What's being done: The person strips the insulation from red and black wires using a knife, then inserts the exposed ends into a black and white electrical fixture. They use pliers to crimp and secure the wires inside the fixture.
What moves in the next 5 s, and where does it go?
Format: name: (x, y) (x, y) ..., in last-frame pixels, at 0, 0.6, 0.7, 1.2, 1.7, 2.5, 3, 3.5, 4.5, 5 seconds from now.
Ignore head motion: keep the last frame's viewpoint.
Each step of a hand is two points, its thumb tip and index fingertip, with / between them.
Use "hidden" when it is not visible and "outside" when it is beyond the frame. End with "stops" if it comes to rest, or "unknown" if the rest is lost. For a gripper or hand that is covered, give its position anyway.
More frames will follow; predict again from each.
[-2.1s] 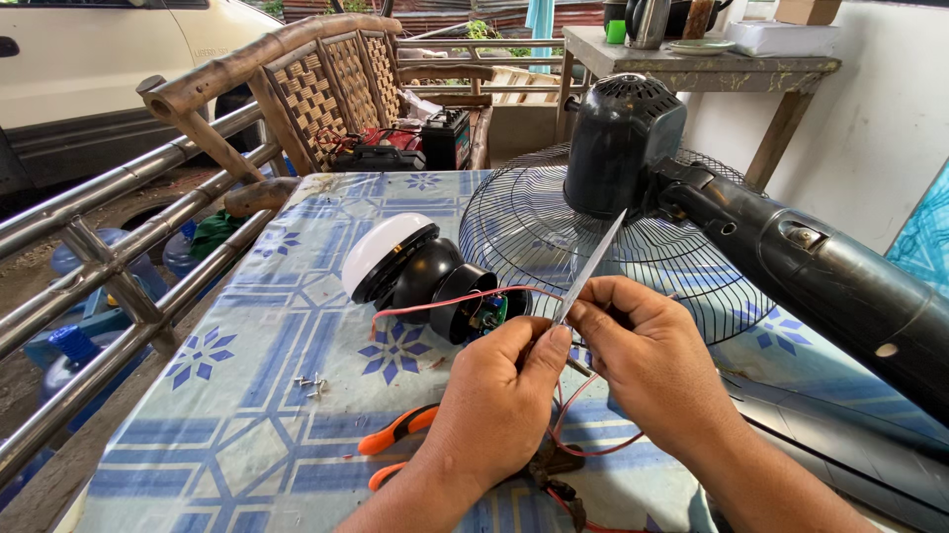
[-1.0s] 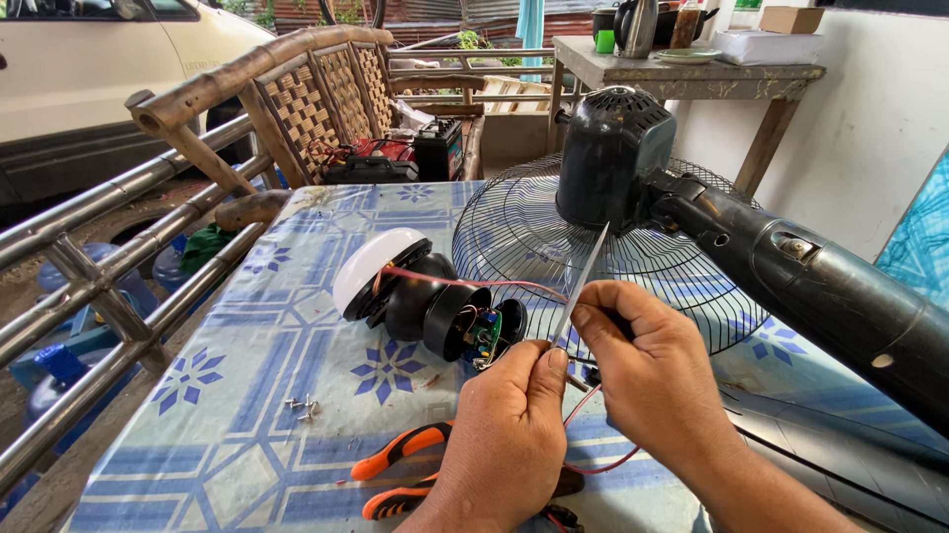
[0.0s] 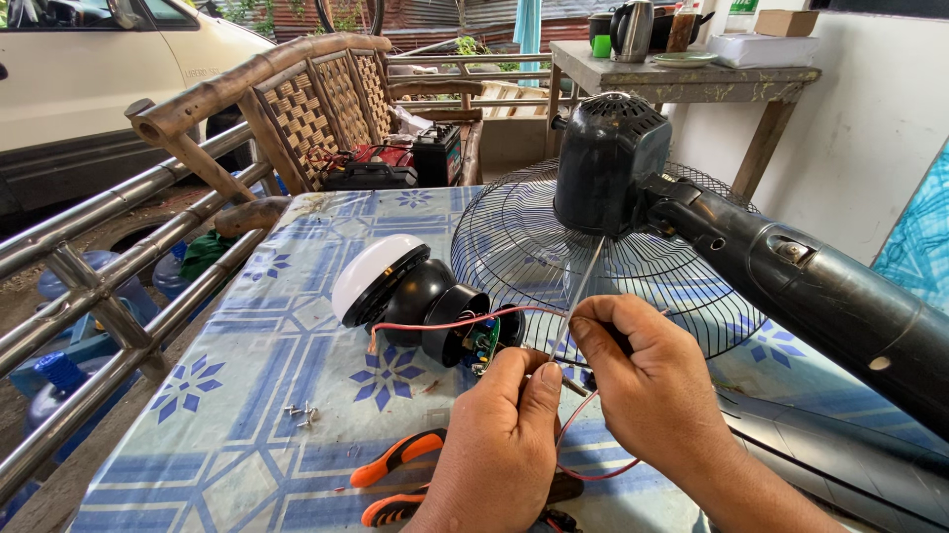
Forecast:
steel knife with dark handle: (571, 311) (568, 311) (564, 308) (568, 312) (568, 326) (561, 312) (563, 316) (554, 312) (506, 278) (525, 285)
red and black wire: (558, 312) (556, 308) (549, 302) (559, 311) (564, 309) (549, 308) (556, 303) (544, 309) (535, 337) (543, 343)
left hand: (553, 370)/(556, 383) (553, 365)/(556, 376) (548, 372)/(556, 381) (549, 375)/(557, 383) (552, 389)/(539, 374) (550, 375)/(539, 393) (551, 379)/(542, 393) (546, 374)/(538, 393) (516, 345)/(514, 339) (535, 352)/(538, 366)
right hand: (577, 327)/(572, 321) (577, 318)/(575, 317) (572, 320)/(571, 315) (579, 326)/(581, 326) (587, 320)/(589, 316) (574, 319)/(576, 313) (579, 312)/(581, 307) (570, 319)/(572, 312) (556, 346)/(547, 342) (565, 331)/(545, 336)

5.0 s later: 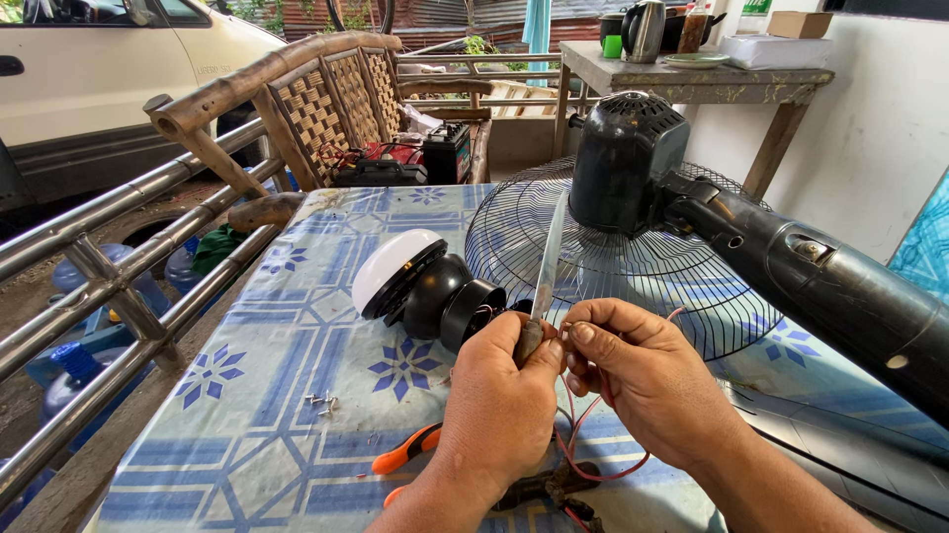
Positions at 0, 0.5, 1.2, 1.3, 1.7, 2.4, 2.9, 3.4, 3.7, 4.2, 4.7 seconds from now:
steel knife with dark handle: (546, 278) (547, 296) (580, 303) (578, 306) (573, 305) (569, 309) (558, 301) (566, 313) (565, 311) (527, 267) (548, 274)
red and black wire: (562, 336) (575, 307) (567, 315) (566, 317) (561, 317) (557, 322) (571, 317) (578, 314) (582, 310) (558, 336) (558, 339)
left hand: (554, 345)/(557, 358) (554, 338)/(544, 325) (585, 370)/(574, 389) (582, 378)/(577, 398) (579, 375)/(576, 403) (580, 365)/(571, 387) (573, 362)/(576, 382) (572, 369)/(571, 389) (573, 377)/(571, 402) (552, 339)/(548, 342) (553, 334)/(546, 349)
right hand: (584, 325)/(563, 330) (601, 313)/(586, 316) (596, 315)/(581, 322) (594, 317)/(580, 322) (594, 316)/(581, 317) (588, 314)/(582, 310) (580, 327)/(575, 326) (587, 323)/(581, 322) (592, 320)/(584, 322) (576, 337)/(563, 337) (569, 346)/(557, 343)

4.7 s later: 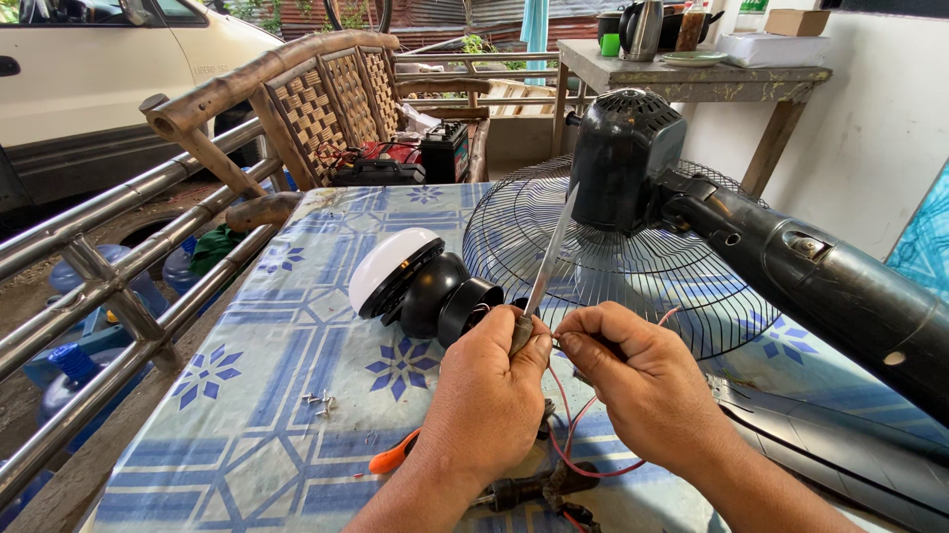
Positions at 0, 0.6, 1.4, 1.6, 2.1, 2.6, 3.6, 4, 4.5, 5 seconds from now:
steel knife with dark handle: (544, 271) (548, 268) (588, 308) (590, 311) (593, 311) (592, 310) (584, 307) (584, 311) (578, 308) (580, 318)
red and black wire: (555, 336) (555, 342) (567, 312) (569, 312) (569, 316) (568, 318) (572, 298) (575, 306) (563, 315) (574, 312)
left hand: (549, 332)/(542, 347) (543, 330)/(530, 342) (560, 381)/(550, 347) (565, 384)/(553, 347) (566, 386)/(555, 352) (568, 382)/(559, 348) (560, 386)/(555, 353) (564, 382)/(557, 355) (564, 383)/(559, 377) (573, 381)/(567, 381)
right hand: (566, 343)/(554, 340) (569, 334)/(557, 357) (592, 317)/(575, 337) (593, 317)/(580, 338) (595, 315)/(579, 337) (594, 317)/(574, 341) (596, 306)/(586, 322) (598, 306)/(587, 318) (586, 320)/(579, 326) (592, 314)/(583, 320)

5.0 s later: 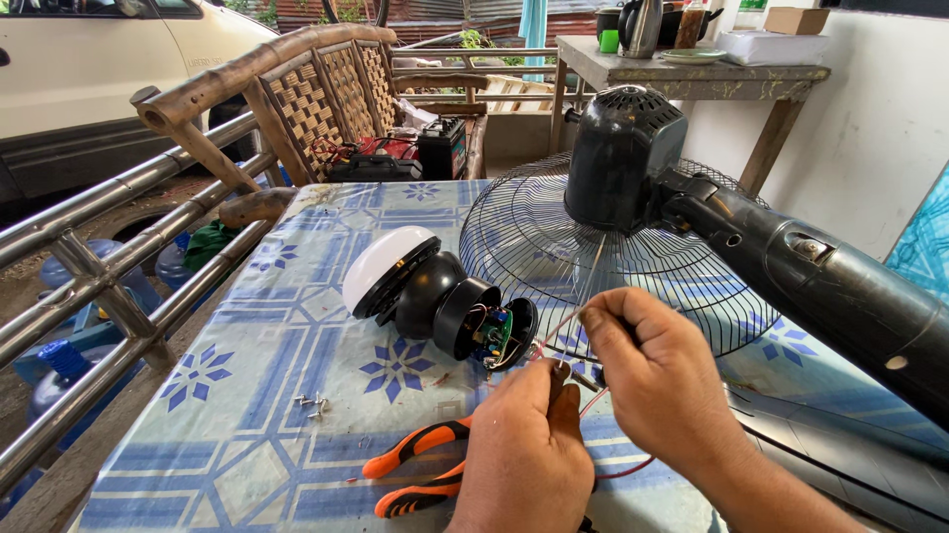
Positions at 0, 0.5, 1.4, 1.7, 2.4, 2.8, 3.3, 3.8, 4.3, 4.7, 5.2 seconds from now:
steel knife with dark handle: (577, 321) (577, 319) (533, 279) (560, 284) (492, 261) (492, 247) (575, 310) (562, 333) (574, 331) (579, 342) (582, 348)
red and black wire: (571, 315) (572, 310) (558, 343) (555, 346) (543, 357) (556, 374) (562, 352) (545, 378) (565, 368) (568, 377) (569, 383)
left hand: (570, 385)/(564, 385) (572, 384)/(568, 373) (547, 347)/(549, 354) (544, 350)/(539, 351) (523, 320)/(526, 329) (533, 310)/(535, 317) (552, 351)/(535, 345) (536, 369)/(526, 340) (559, 364)/(544, 319) (562, 372)/(560, 321) (562, 379)/(560, 323)
right hand: (589, 317)/(581, 323) (592, 312)/(580, 324) (578, 349)/(568, 348) (577, 355)/(565, 348) (555, 362)/(554, 318) (546, 350)/(528, 341) (581, 332)/(561, 336) (576, 347)/(558, 349) (582, 348)/(560, 352) (587, 351)/(571, 362) (582, 351)/(567, 365)

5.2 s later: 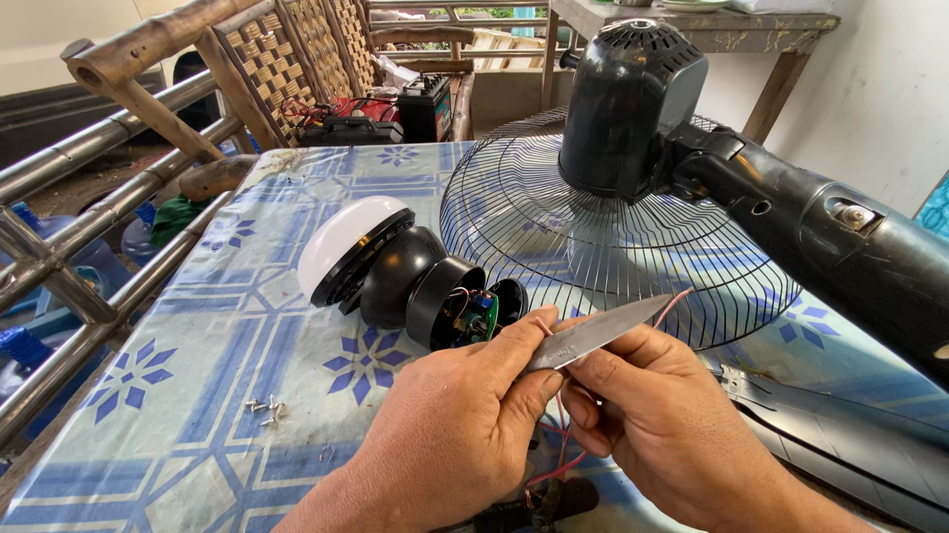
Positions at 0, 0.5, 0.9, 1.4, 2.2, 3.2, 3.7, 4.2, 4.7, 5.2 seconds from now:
steel knife with dark handle: (578, 341) (582, 340) (577, 341) (586, 341) (572, 331) (577, 326) (488, 262) (457, 285) (414, 259) (493, 245)
red and black wire: (562, 379) (561, 377) (565, 374) (570, 373) (560, 360) (565, 364) (574, 320) (547, 333) (534, 298) (549, 341)
left hand: (555, 380)/(552, 310) (552, 377)/(549, 313) (557, 380)/(548, 335) (565, 375)/(530, 383) (547, 359)/(500, 384) (559, 361)/(518, 387) (502, 318)/(475, 343) (506, 299)/(507, 314) (463, 269)/(465, 282) (535, 319)/(539, 340)
right hand: (578, 341)/(560, 357) (580, 349)/(556, 349) (582, 347)/(555, 345) (591, 340)/(561, 334) (590, 339)/(561, 340) (575, 343)/(554, 353) (597, 322)/(570, 323) (567, 348)/(549, 334) (576, 329)/(559, 310) (547, 354)/(532, 332)

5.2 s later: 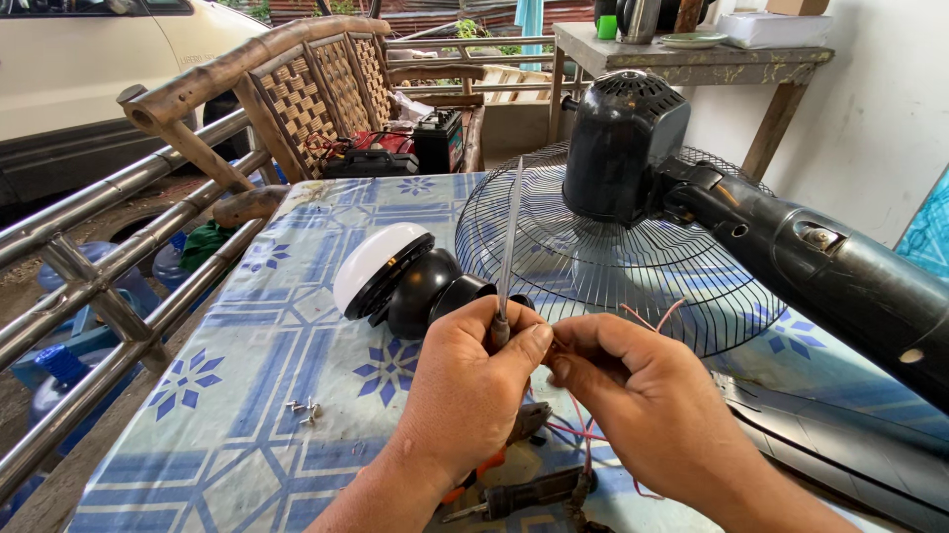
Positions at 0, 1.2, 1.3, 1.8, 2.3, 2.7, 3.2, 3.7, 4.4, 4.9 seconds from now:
steel knife with dark handle: (506, 266) (614, 341) (615, 342) (605, 341) (564, 292) (609, 337) (612, 342) (584, 336) (511, 266) (598, 332)
red and black wire: (555, 349) (584, 377) (585, 377) (585, 378) (594, 321) (586, 373) (588, 377) (577, 373) (560, 347) (584, 377)
left hand: (542, 331)/(546, 349) (578, 384)/(557, 393) (578, 384)/(558, 396) (565, 380)/(535, 401) (536, 338)/(524, 355) (579, 368)/(551, 389) (582, 378)/(549, 401) (551, 371)/(527, 388) (545, 339)/(547, 346) (575, 372)/(555, 389)
right hand: (553, 361)/(539, 342) (597, 351)/(577, 345) (595, 353)/(572, 347) (603, 347)/(578, 348) (617, 329)/(602, 332) (596, 343)/(575, 346) (594, 352)/(575, 345) (589, 343)/(570, 349) (575, 349)/(557, 363) (583, 340)/(561, 353)

